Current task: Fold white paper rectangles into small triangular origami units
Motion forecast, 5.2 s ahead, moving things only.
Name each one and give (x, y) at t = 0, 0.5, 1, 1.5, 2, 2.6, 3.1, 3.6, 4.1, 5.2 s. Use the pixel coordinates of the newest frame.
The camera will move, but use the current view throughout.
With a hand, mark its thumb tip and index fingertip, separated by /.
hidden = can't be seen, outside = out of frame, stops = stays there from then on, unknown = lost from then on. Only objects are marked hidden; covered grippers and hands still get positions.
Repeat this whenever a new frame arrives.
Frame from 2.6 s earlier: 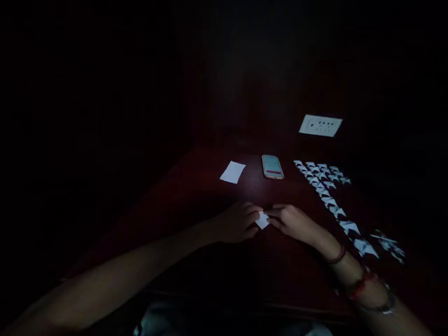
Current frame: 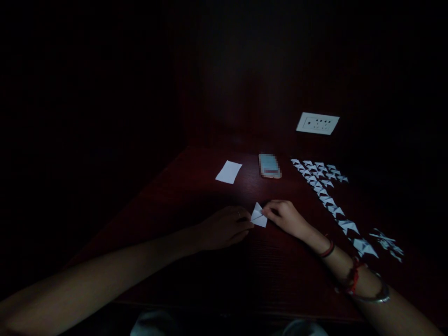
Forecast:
folded white origami paper: (259, 216) (260, 219) (257, 221) (259, 221) (260, 222) (252, 223) (254, 222) (255, 220) (261, 211) (263, 216)
left hand: (248, 233)/(255, 228) (247, 232)/(255, 227) (248, 230)/(251, 225) (247, 230)/(254, 223) (248, 232)/(257, 222) (253, 220)/(252, 215) (252, 215)/(252, 210) (251, 213)/(251, 209) (257, 203)/(258, 202) (261, 209)/(263, 209)
right hand: (265, 211)/(263, 217) (269, 212)/(258, 207) (268, 221)/(259, 213) (264, 220)/(257, 222) (264, 217)/(264, 216) (263, 221)/(261, 220) (266, 217)/(261, 215) (263, 217)/(261, 216) (269, 208)/(265, 210) (269, 211)/(266, 214)

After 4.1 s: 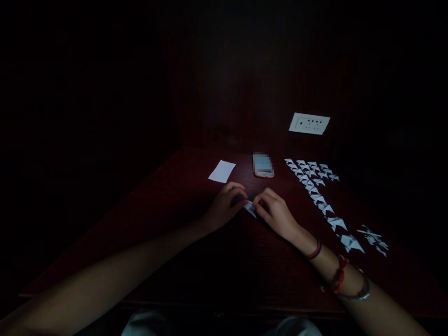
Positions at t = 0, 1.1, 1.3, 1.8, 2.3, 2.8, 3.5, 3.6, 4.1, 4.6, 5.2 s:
folded white origami paper: (250, 208) (251, 213) (250, 206) (245, 197) (254, 209) (253, 211) (258, 215) (257, 214) (255, 213) (256, 210) (259, 208)
left hand: (246, 201)/(247, 200) (249, 206)/(252, 206) (245, 199)/(248, 201) (239, 192)/(242, 195) (249, 202)/(250, 202) (248, 206)/(250, 206) (253, 224)/(259, 218) (253, 229)/(258, 221) (252, 227)/(257, 217) (251, 224)/(258, 218) (249, 221)/(257, 217)
right hand: (258, 206)/(254, 207) (257, 208)/(254, 211) (261, 206)/(258, 209) (270, 197)/(269, 200) (260, 203)/(258, 207) (258, 204)/(256, 208) (264, 203)/(261, 206) (264, 202)/(262, 205) (260, 206)/(256, 209) (265, 205)/(254, 203) (264, 199)/(263, 199)

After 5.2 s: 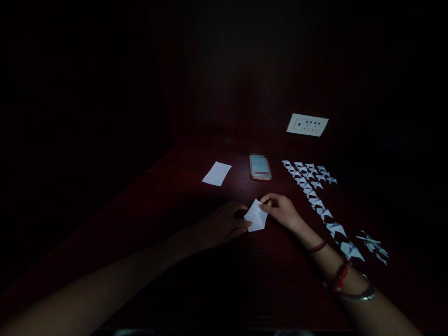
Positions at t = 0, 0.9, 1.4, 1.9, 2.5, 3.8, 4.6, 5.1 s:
folded white origami paper: (255, 216) (254, 219) (252, 218) (250, 219) (249, 200) (247, 212) (245, 206) (245, 207)
left hand: (245, 230)/(254, 226) (244, 228)/(253, 215) (241, 223)/(252, 212) (242, 222)/(253, 212) (239, 209)/(245, 207) (249, 223)/(247, 209) (243, 212)/(245, 203) (243, 211)/(246, 204)
right hand: (261, 205)/(261, 205) (259, 216)/(252, 214) (258, 221)/(249, 212) (258, 218)/(252, 210) (257, 206)/(256, 201) (253, 209)/(249, 208) stops

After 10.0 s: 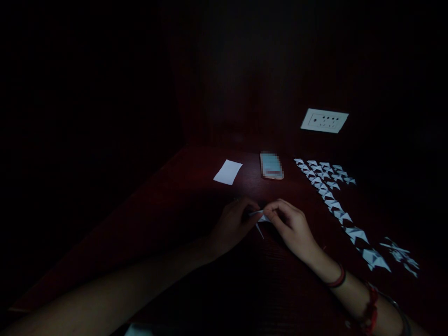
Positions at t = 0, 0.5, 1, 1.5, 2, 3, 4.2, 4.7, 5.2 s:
folded white origami paper: (261, 218) (259, 217) (261, 225) (260, 228) (261, 226) (255, 225) (259, 224) (258, 224) (263, 222)
left hand: (261, 214)/(259, 211) (254, 211)/(255, 204) (258, 220)/(260, 215) (260, 221)/(259, 225) (257, 220)/(258, 220) (245, 231)/(258, 227) (248, 232)/(260, 226) (245, 229)/(257, 226) (245, 229)/(262, 222)
right hand: (269, 211)/(266, 216) (264, 217)/(262, 218) (263, 218)/(263, 220) (264, 221)/(264, 225) (262, 221)/(265, 226) (265, 229)/(257, 223) (264, 218)/(264, 219) (270, 234)/(264, 226) (273, 218)/(268, 217)

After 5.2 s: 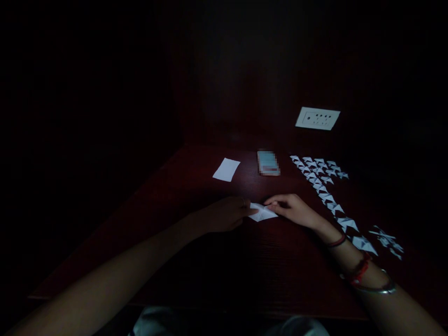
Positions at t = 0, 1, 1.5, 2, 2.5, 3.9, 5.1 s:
left hand: (244, 218)/(260, 212) (247, 220)/(260, 218) (251, 214)/(257, 213) (251, 212)/(251, 183) (252, 213)/(254, 183) (252, 216)/(255, 209) (250, 208)/(249, 206)
right hand: (270, 207)/(265, 207) (270, 205)/(268, 196) (263, 207)/(263, 196) (267, 205)/(262, 191) (264, 210)/(259, 190) (265, 210)/(258, 209) (262, 210)/(255, 208)

